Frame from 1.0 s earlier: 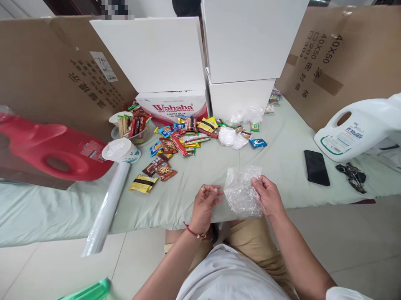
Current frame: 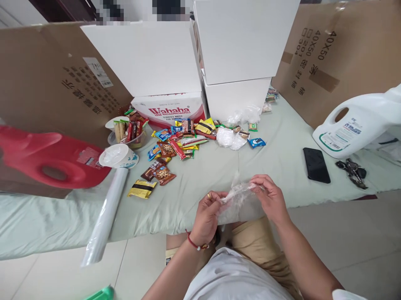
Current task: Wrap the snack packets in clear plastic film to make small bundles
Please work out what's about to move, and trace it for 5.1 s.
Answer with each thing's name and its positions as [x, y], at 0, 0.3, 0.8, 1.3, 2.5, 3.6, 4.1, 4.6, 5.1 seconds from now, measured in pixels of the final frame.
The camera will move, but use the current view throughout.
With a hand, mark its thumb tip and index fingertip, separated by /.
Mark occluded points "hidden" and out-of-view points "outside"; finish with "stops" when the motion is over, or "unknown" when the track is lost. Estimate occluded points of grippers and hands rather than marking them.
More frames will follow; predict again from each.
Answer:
clear plastic film sheet: [239, 200] [227, 203] [229, 203] [228, 204] [222, 198] [227, 186] [218, 190] [218, 194] [218, 194]
left hand: [225, 199]/[219, 203] [212, 192]/[206, 195] [197, 199]/[195, 206] [211, 218]/[212, 223] [190, 208]/[180, 201] [212, 183]/[216, 177] [194, 195]/[194, 182] [192, 201]/[191, 187] [192, 205]/[190, 190]
right hand: [250, 185]/[247, 186] [250, 184]/[250, 187] [257, 184]/[256, 188] [247, 196]/[241, 179] [244, 178]/[245, 184] [231, 161]/[227, 160] [241, 190]/[236, 179] [186, 159]/[185, 150] [186, 159]/[187, 151]

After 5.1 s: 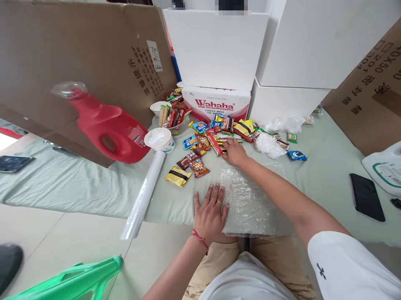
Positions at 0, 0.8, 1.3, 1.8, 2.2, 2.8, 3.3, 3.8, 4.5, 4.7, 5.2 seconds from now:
clear plastic film sheet: [249, 200] [249, 200] [249, 200] [249, 200] [249, 200] [249, 200] [254, 201] [254, 210] [246, 193] [234, 193] [258, 192]
green-edged cracker packet: [224, 149] [246, 194] [246, 195] [246, 195] [246, 195] hidden hidden hidden hidden hidden hidden
white-edged cracker packet: hidden hidden [261, 137] [258, 135] [249, 186] [249, 193] [250, 193] [250, 193] [248, 193] [243, 191] [248, 195]
white crumpled film wad: [264, 143] [264, 143] [278, 144] [270, 146] stops
left hand: [226, 204]/[225, 189] [225, 204]/[225, 188] [224, 204]/[225, 186] [224, 204]/[225, 186] [225, 204]/[225, 187] [225, 204]/[225, 187] [231, 175]/[233, 154] [226, 211]/[239, 204] [231, 197]/[243, 180] [222, 196]/[222, 179] [242, 198]/[249, 189]
right hand: [222, 156]/[223, 147] [245, 188]/[242, 174] [273, 148]/[278, 132] [257, 140]/[255, 131] [250, 195]/[249, 183] [249, 202]/[248, 184] [253, 172]/[251, 172] [270, 226]/[261, 210] [256, 180]/[253, 183] [251, 181]/[250, 185] [270, 171]/[268, 174]

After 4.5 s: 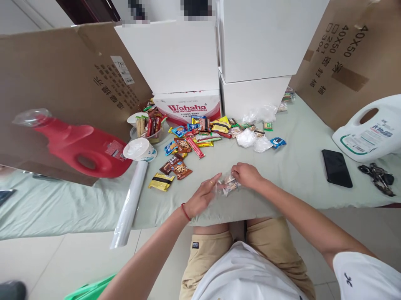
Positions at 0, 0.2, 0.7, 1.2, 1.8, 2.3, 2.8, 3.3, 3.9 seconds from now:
clear plastic film sheet: [226, 185] [216, 188] [238, 184] [234, 185] [215, 199] [218, 192] [220, 188] [221, 191] [234, 195]
white-edged cracker packet: [229, 185] [227, 184] [231, 187] [231, 188] [217, 197] [219, 190] [220, 188] [221, 190] hidden
left hand: [211, 191]/[221, 174] [196, 191]/[195, 176] [224, 191]/[230, 182] [224, 191]/[230, 182] [207, 197]/[203, 189] [218, 188]/[216, 193] [218, 185]/[216, 182] [222, 183]/[220, 187] [226, 186]/[237, 193]
right hand: [235, 172]/[234, 175] [232, 174]/[232, 178] [248, 161]/[247, 164] [240, 174]/[245, 175] [218, 201]/[213, 189] [219, 210]/[220, 184] [224, 186]/[221, 184] [225, 181]/[226, 187] [242, 201]/[235, 194]

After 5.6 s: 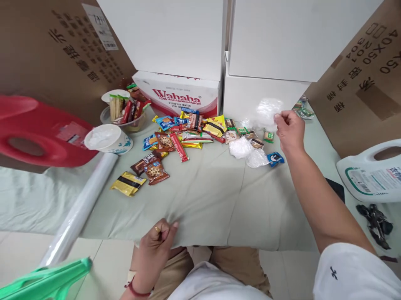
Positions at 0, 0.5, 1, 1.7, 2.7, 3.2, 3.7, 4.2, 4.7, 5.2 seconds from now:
clear plastic film sheet: [268, 112] [227, 199] [227, 203] [238, 212] [210, 197] [217, 208] [220, 217] [224, 227] [232, 226] [185, 250]
left hand: [177, 222]/[163, 241] [227, 198]/[228, 202] [207, 212]/[212, 217] [227, 224]/[224, 223] [209, 207]/[204, 206] [212, 216]/[210, 217] [214, 212]/[207, 217] [218, 204]/[211, 206] [217, 230]/[220, 238] [185, 240]/[195, 245]
right hand: [271, 116]/[274, 119] [236, 213]/[231, 208] [225, 207]/[228, 203] [243, 212]/[243, 208] [214, 206]/[211, 208] [244, 206]/[245, 202] [243, 231]/[235, 233] [250, 258]/[240, 259] [253, 260]/[245, 267] [238, 192]/[231, 189]

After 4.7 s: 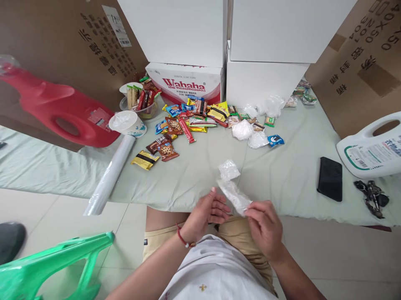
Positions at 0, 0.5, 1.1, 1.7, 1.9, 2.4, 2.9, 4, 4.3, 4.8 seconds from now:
clear plastic film sheet: [232, 187] [193, 205] [208, 204] [223, 190] [219, 195] [207, 209] [211, 198] [204, 197] [202, 193] [205, 196]
left hand: [219, 189]/[221, 199] [193, 195]/[200, 203] [206, 201]/[208, 203] [214, 208]/[209, 201] [205, 203]/[202, 206] [201, 209]/[197, 213] [205, 199]/[202, 200] [192, 181]/[191, 189] [192, 178]/[191, 186] [199, 177]/[198, 185]
right hand: [249, 214]/[242, 216] [239, 166]/[233, 164] [210, 194]/[213, 197] [232, 187]/[238, 191] [237, 194]/[242, 191] [217, 216]/[215, 212] [223, 196]/[228, 197] [225, 185]/[223, 184] [227, 194]/[224, 178] [219, 198]/[209, 199]

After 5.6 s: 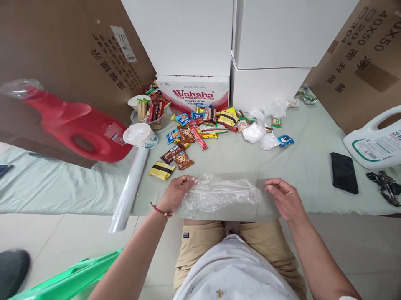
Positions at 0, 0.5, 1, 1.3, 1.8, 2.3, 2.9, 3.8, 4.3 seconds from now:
clear plastic film sheet: [222, 194] [219, 191] [220, 195] [224, 195] [221, 197] [233, 193] [233, 179] [230, 184] [233, 188]
left hand: [197, 176]/[191, 185] [240, 206]/[240, 202] [235, 190]/[236, 201] [225, 184]/[230, 194] [223, 186]/[232, 194] [206, 180]/[211, 188] [217, 171]/[219, 161] [216, 193]/[216, 188] [208, 219]/[211, 183]
right hand: [267, 185]/[264, 184] [269, 180]/[268, 178] [249, 199]/[244, 201] [241, 189]/[239, 192] [232, 197]/[231, 192] [260, 170]/[263, 172] [247, 158]/[247, 159] [249, 178]/[253, 161] [265, 156]/[264, 154]

